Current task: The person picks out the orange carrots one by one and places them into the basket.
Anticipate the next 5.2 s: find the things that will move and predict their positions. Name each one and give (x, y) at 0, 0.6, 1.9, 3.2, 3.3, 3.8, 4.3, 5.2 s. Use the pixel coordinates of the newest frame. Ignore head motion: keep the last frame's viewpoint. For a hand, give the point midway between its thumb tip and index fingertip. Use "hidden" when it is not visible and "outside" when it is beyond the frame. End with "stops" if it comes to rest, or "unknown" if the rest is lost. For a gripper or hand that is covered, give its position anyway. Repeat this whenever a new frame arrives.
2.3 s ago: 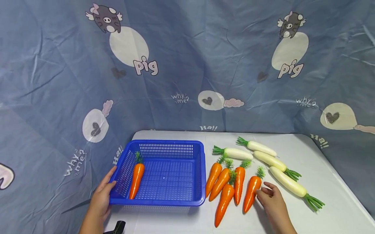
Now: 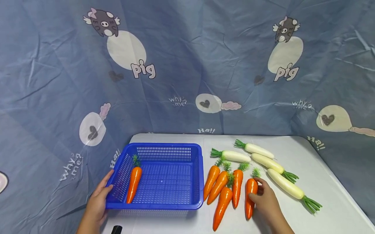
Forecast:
orange carrot: (251, 195) (252, 195) (255, 194) (245, 189) (244, 189) (241, 188) (238, 189) (230, 187)
right hand: (247, 186) (250, 185) (254, 185) (245, 180) (244, 179) (241, 179) (237, 179) (230, 177)

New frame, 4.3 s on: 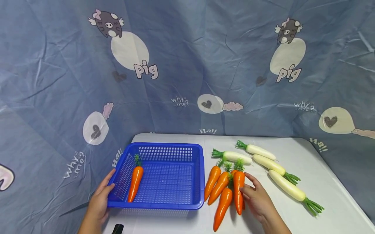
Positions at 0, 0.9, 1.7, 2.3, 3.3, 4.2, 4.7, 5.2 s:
orange carrot: (239, 190) (231, 187) (222, 184) (215, 182) (204, 181) (195, 180) (192, 179) (187, 178)
right hand: (238, 180) (231, 178) (221, 174) (215, 172) (202, 170) (194, 169) (190, 169) (186, 167)

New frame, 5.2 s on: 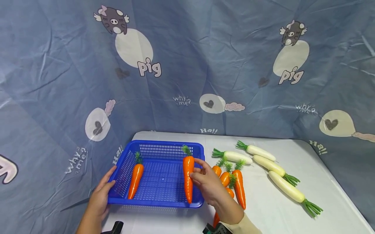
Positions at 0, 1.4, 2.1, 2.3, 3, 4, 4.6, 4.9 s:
orange carrot: (188, 176) (175, 184) (173, 186) (174, 183) (174, 183) (170, 182) (163, 177) (158, 177)
right hand: (187, 166) (175, 167) (167, 172) (165, 174) (163, 175) (163, 190) (153, 184) (148, 181)

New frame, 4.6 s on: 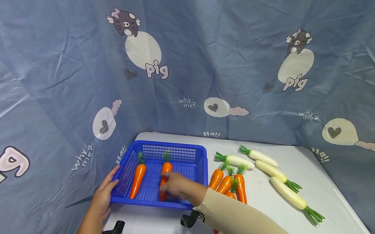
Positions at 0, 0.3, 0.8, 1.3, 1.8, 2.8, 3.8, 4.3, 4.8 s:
orange carrot: (165, 178) (160, 178) (151, 179) stops
right hand: (155, 184) (150, 181) (141, 181) (140, 183) (148, 177) (178, 176) (210, 182) (223, 190) (233, 186)

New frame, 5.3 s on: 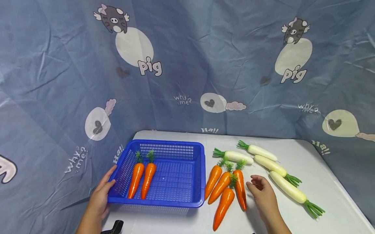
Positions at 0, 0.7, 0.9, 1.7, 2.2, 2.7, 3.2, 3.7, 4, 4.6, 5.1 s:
orange carrot: (240, 187) (240, 187) (240, 187) (240, 187) (240, 187) (240, 188) (241, 187) (241, 187) (241, 186) (240, 183) (235, 180)
right hand: (244, 179) (240, 181) (239, 181) (236, 181) (236, 181) (235, 181) (237, 180) (238, 180) (238, 179) (237, 176) (232, 174)

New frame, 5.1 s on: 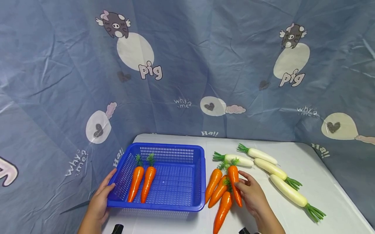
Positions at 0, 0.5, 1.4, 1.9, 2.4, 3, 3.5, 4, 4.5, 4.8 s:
orange carrot: (235, 183) (228, 180) (221, 174) (217, 171) (212, 170) (206, 170) (201, 172) (197, 171) (194, 170) (192, 169)
right hand: (232, 177) (225, 174) (217, 169) (214, 165) (209, 164) (204, 164) (198, 166) (195, 165) (191, 164) (189, 163)

